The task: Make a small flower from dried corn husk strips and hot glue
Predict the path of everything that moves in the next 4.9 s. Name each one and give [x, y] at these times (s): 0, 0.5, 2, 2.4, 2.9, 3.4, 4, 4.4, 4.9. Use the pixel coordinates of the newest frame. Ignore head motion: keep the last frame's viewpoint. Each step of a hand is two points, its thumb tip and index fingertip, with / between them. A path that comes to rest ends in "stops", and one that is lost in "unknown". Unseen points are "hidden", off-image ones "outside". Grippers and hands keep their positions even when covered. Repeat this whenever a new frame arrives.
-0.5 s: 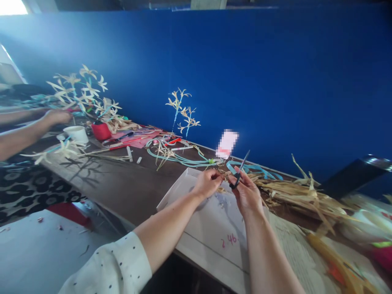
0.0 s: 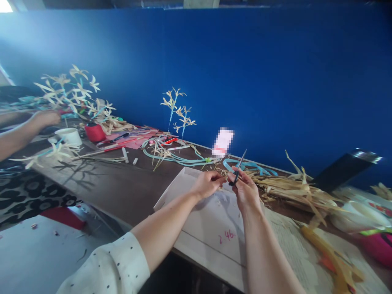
black-handled scissors: [236, 173] [240, 170] [219, 178] [232, 173] [235, 173] [234, 172] [232, 173] [223, 178] [223, 179]
small corn husk strip: [224, 176] [226, 174] [210, 162] [220, 170] [225, 175] [224, 173] [219, 167] [216, 165] [214, 164]
left hand: [226, 179]/[225, 184] [223, 178]/[223, 176] [210, 162]/[208, 164] [221, 170]/[218, 171] [226, 175]/[222, 174] [222, 171]/[222, 173] [218, 168]/[218, 165] [213, 165]/[214, 162] [211, 165]/[213, 162]
right hand: [231, 174]/[234, 167] [233, 173]/[239, 165] [215, 181]/[214, 179] [225, 175]/[228, 168] [227, 174]/[232, 169] [228, 177]/[233, 169] [228, 173]/[227, 171] [225, 178]/[218, 176] [224, 179]/[218, 176]

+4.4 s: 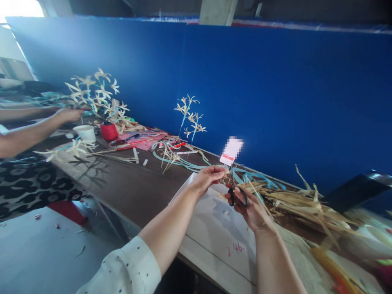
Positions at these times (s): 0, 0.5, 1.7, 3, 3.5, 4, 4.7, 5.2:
small corn husk strip: [227, 175] [226, 173] [223, 171] [223, 169] stops
left hand: [226, 174]/[225, 171] [223, 173]/[224, 171] [220, 171]/[221, 167] [219, 169]/[218, 163] stops
right hand: [237, 189]/[229, 186] [236, 190]/[229, 186] [229, 193]/[224, 188] stops

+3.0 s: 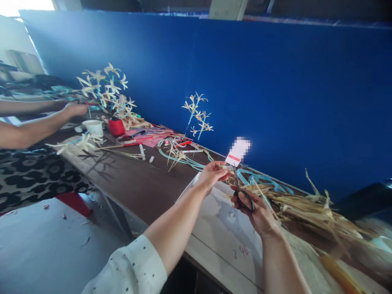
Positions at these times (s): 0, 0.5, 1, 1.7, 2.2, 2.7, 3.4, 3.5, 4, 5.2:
black-handled scissors: [239, 193] [239, 193] [239, 193] [238, 193] [240, 192] [237, 193] [238, 193] [238, 193] [237, 193] [262, 195]
right hand: [240, 193]/[233, 188] [240, 194]/[233, 188] [239, 195]/[233, 189] [236, 195]/[231, 190] [238, 193]/[234, 187] [236, 195]/[232, 188] [235, 195]/[231, 189] [235, 195]/[231, 189] [235, 195]/[231, 189] [257, 192]/[261, 193]

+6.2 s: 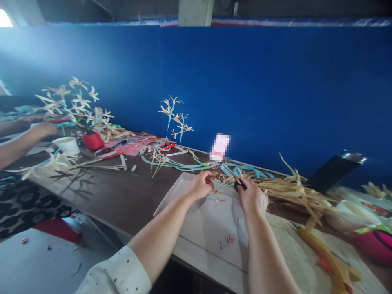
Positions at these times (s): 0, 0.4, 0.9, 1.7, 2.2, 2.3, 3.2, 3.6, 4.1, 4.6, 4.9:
small corn husk strip: [213, 176] [213, 177] [216, 179] [221, 182] [221, 182] [221, 183] hidden hidden hidden hidden hidden
left hand: [212, 185]/[215, 178] [213, 184]/[215, 178] [214, 185]/[217, 176] [220, 180]/[219, 176] [223, 183]/[220, 184] [223, 183]/[220, 185] [208, 172]/[208, 175] [215, 180]/[215, 182] [219, 184]/[219, 185] [215, 179]/[216, 180] [208, 165]/[208, 168]
right hand: [240, 186]/[240, 178] [237, 181]/[236, 173] [237, 183]/[232, 179] [227, 178]/[226, 180] [228, 178]/[226, 180] [226, 179]/[225, 182] [222, 191]/[226, 198] [234, 178]/[235, 180] [241, 178]/[240, 188] [222, 181]/[221, 184] [226, 180]/[224, 182]

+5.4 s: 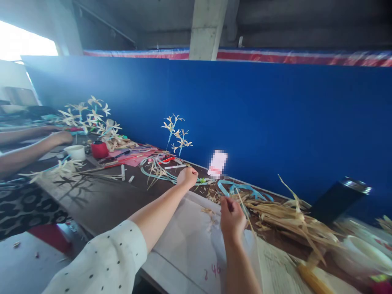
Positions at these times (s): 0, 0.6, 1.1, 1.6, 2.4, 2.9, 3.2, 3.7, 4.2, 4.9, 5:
left hand: [197, 174]/[197, 177] [208, 185]/[209, 187] [215, 188]/[216, 191] unknown
right hand: [224, 198]/[224, 199] [235, 198]/[234, 199] [214, 201]/[211, 201] [213, 201]/[212, 201] [212, 201]/[212, 202] [212, 201]/[212, 202] [212, 202]/[212, 203] [208, 203]/[209, 203] [202, 206]/[202, 205] stops

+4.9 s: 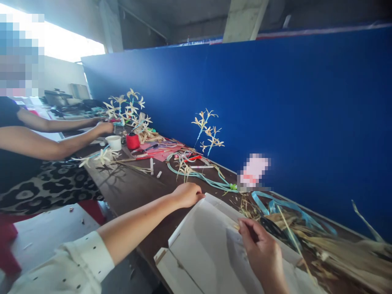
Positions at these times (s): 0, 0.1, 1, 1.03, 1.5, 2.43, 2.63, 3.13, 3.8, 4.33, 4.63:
shallow white cardboard tray: [224, 253] [223, 255] [212, 271] [213, 271] [217, 270] stops
left hand: [206, 195]/[201, 198] [204, 196]/[200, 200] [196, 205]/[191, 205] [196, 205]/[192, 205] [212, 196]/[213, 195] [227, 199]/[225, 195] [228, 198]/[225, 195] [258, 235]/[251, 231] [246, 184]/[259, 179] [242, 175]/[255, 166] [245, 168]/[244, 157]
right hand: [242, 225]/[240, 223] [241, 225]/[240, 223] [233, 233]/[230, 231] [235, 232]/[232, 230] [256, 228]/[253, 227] [254, 229]/[250, 226] [255, 228]/[250, 227] [261, 224]/[251, 226] [253, 225]/[248, 232] [254, 225]/[248, 231] [257, 225]/[250, 231]

